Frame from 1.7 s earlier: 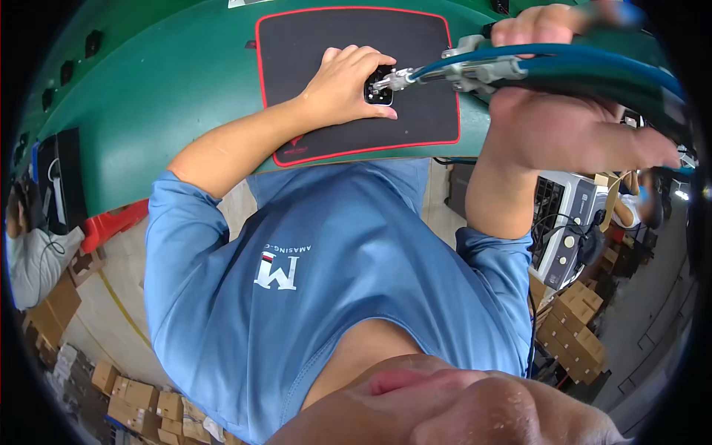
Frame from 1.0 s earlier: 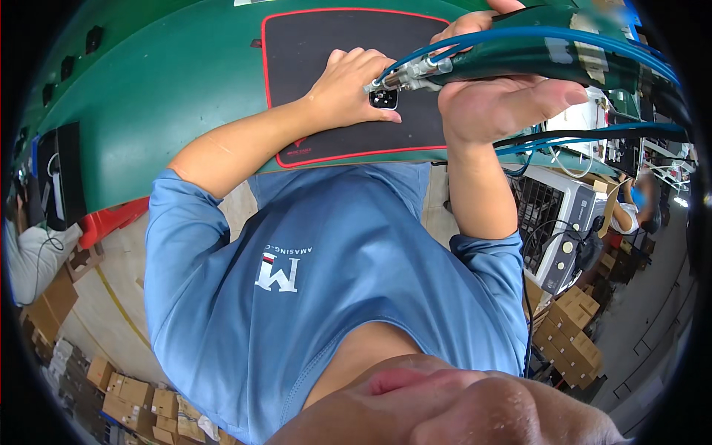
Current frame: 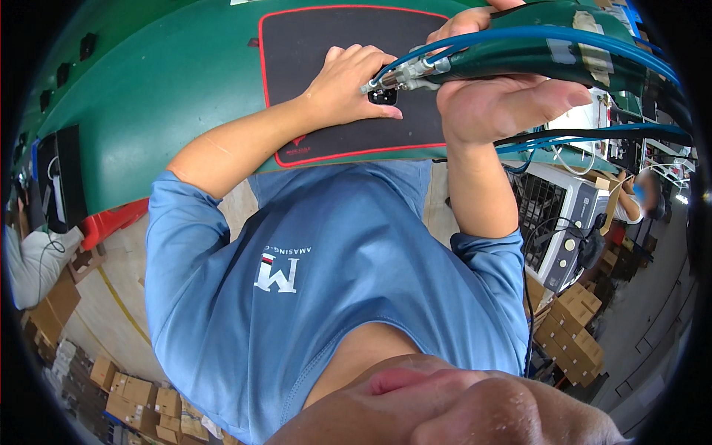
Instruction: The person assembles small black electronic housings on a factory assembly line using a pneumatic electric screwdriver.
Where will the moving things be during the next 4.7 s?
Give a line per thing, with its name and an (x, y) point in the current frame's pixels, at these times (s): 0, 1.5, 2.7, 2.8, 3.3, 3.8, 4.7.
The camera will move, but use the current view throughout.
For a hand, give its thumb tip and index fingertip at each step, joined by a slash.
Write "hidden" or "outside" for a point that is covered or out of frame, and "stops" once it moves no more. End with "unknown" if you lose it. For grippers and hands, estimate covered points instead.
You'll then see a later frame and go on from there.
green pneumatic screwdriver: (512, 56) (512, 53) (586, 25) (579, 9) hidden hidden (552, 50)
small black electronic housing: (383, 90) hidden (405, 68) (407, 65) outside hidden hidden
right hand: (606, 120)/outside (605, 119)/outside (644, 83)/outside (629, 58)/outside outside unknown

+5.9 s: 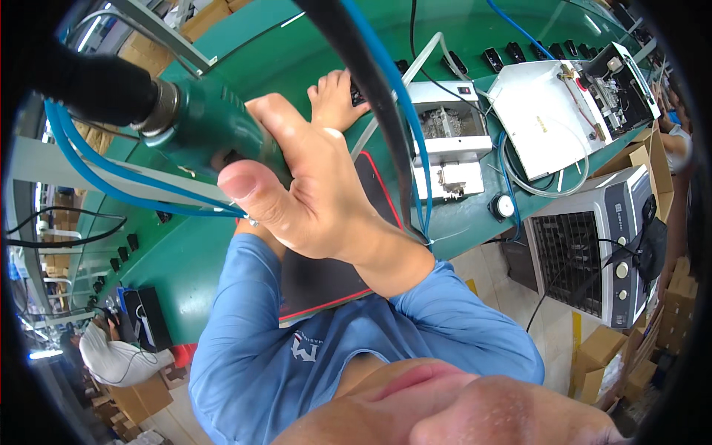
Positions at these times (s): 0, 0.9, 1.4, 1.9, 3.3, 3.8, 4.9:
green pneumatic screwdriver: (217, 136) (294, 154) (310, 214) (319, 210) (298, 208) (297, 208) (179, 168)
small black electronic housing: (357, 91) (314, 251) (319, 247) (318, 245) (323, 244) (322, 244) (300, 114)
left hand: (370, 104)/(348, 70) (359, 258)/(333, 216) (359, 256)/(337, 212) (359, 254)/(335, 210) (360, 258)/(338, 213) (359, 257)/(338, 213) (314, 131)/(294, 104)
right hand: (220, 190)/(239, 120) (320, 183)/(272, 80) (422, 285)/(238, 172) (422, 273)/(258, 172) (397, 252)/(241, 183) (386, 243)/(252, 189) (197, 211)/(188, 150)

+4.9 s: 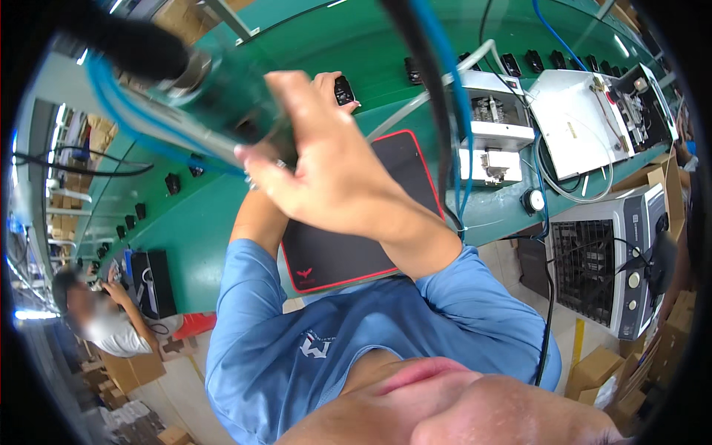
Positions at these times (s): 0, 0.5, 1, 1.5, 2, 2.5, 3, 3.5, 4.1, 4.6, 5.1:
green pneumatic screwdriver: (236, 106) (216, 113) (226, 105) (259, 71) (389, 40) (360, 71) (382, 58) (393, 53) (394, 59) (373, 48) (373, 89)
small black electronic housing: (343, 90) hidden hidden hidden (303, 108) stops
small black electronic housing: (414, 70) (414, 70) (405, 71) (379, 136) (347, 218) (347, 211) (346, 217) (346, 217) (346, 217) (346, 217) (353, 214)
left hand: (352, 110)/(335, 81) (352, 103)/(331, 68) (403, 92)/(396, 50) (327, 158)/(326, 130) (369, 233)/(361, 184) (373, 228)/(356, 178) (318, 113)/(312, 109) (312, 83)/(308, 81) (298, 74)/(297, 70) (319, 140)/(323, 121) (367, 228)/(359, 177)
right hand: (246, 157)/(250, 88) (253, 160)/(249, 98) (269, 155)/(263, 88) (272, 122)/(289, 61) (331, 66)/(348, 24) (297, 78)/(317, 26) (326, 52)/(340, 18) (341, 46)/(348, 14) (330, 54)/(338, 21) (319, 55)/(331, 28) (330, 79)/(334, 72)

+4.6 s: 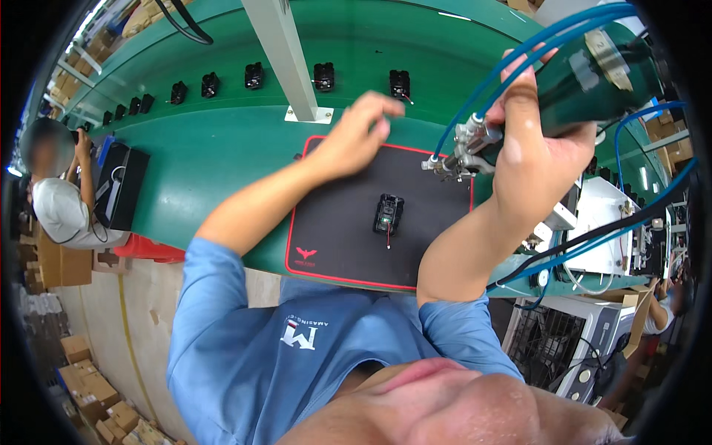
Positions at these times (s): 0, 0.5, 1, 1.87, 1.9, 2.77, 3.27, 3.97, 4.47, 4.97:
green pneumatic screwdriver: (562, 95) (550, 114) (533, 172) (589, 170) (591, 167) (569, 165) (550, 155) (572, 154) (545, 148) (549, 113)
left hand: (384, 126)/(399, 110) (383, 234)/(404, 181) (397, 237)/(408, 188) (396, 236)/(401, 212) (396, 237)/(401, 211) (402, 239)/(410, 188) (403, 236)/(410, 187) (404, 237)/(410, 187) (404, 234)/(410, 184) (391, 225)/(399, 178)
right hand: (520, 63)/(533, 50) (523, 89)/(509, 82) (603, 244)/(540, 93) (664, 220)/(565, 99) (675, 223)/(584, 91) (642, 221)/(531, 98) (614, 198)/(513, 90) (649, 213)/(519, 86) (624, 190)/(536, 74) (628, 156)/(553, 61)

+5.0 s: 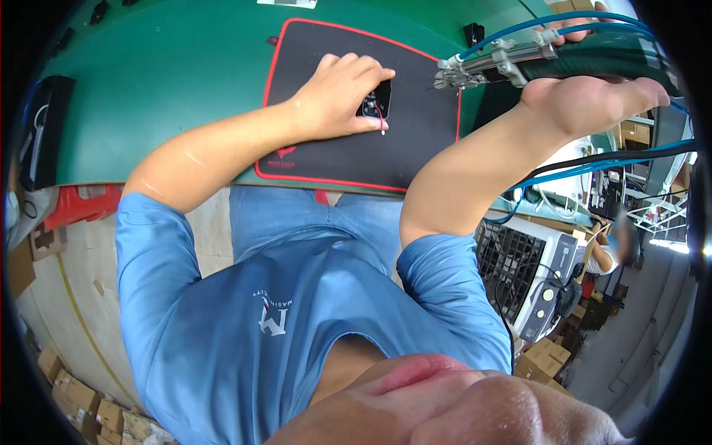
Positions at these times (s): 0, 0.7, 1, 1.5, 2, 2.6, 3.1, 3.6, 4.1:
green pneumatic screwdriver: (578, 56) (618, 27) (637, 48) (630, 37) (680, 139) (655, 166) stops
small black electronic housing: (376, 99) (364, 97) (360, 91) (358, 92) (359, 90) (359, 88) (477, 151) stops
left hand: (376, 124)/(393, 73) (334, 116)/(359, 63) (327, 105)/(350, 58) (327, 106)/(348, 60) (327, 101)/(351, 60) (331, 101)/(360, 46) (331, 153)/(367, 147) (377, 223)/(413, 226) (595, 297)/(603, 302)
right hand: (669, 115)/(636, 40) (618, 22)/outside unknown

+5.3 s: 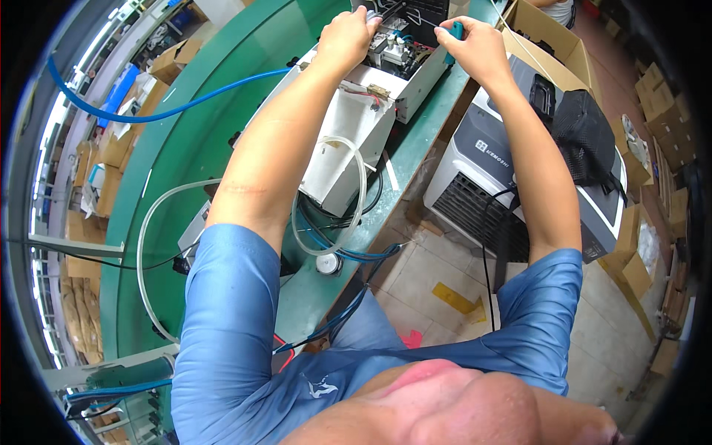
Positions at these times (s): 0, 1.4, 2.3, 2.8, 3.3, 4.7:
green pneumatic screwdriver: (128, 403) (128, 403) (128, 403) (128, 403) (128, 403) (148, 349)
teal-handled hand screwdriver: (454, 38) (476, 55) (372, 114) (335, 140) hidden hidden
left hand: (378, 22)/(362, 12) (383, 7)/outside (271, 225)/(267, 212) (217, 225)/(217, 218) (314, 344)/(305, 319) (262, 353)/(229, 332)
right hand: (438, 30)/(446, 26) (454, 45)/(457, 40) (326, 101)/(329, 90) (331, 129)/(336, 105) (249, 176)/(222, 187) (117, 399)/(114, 355)

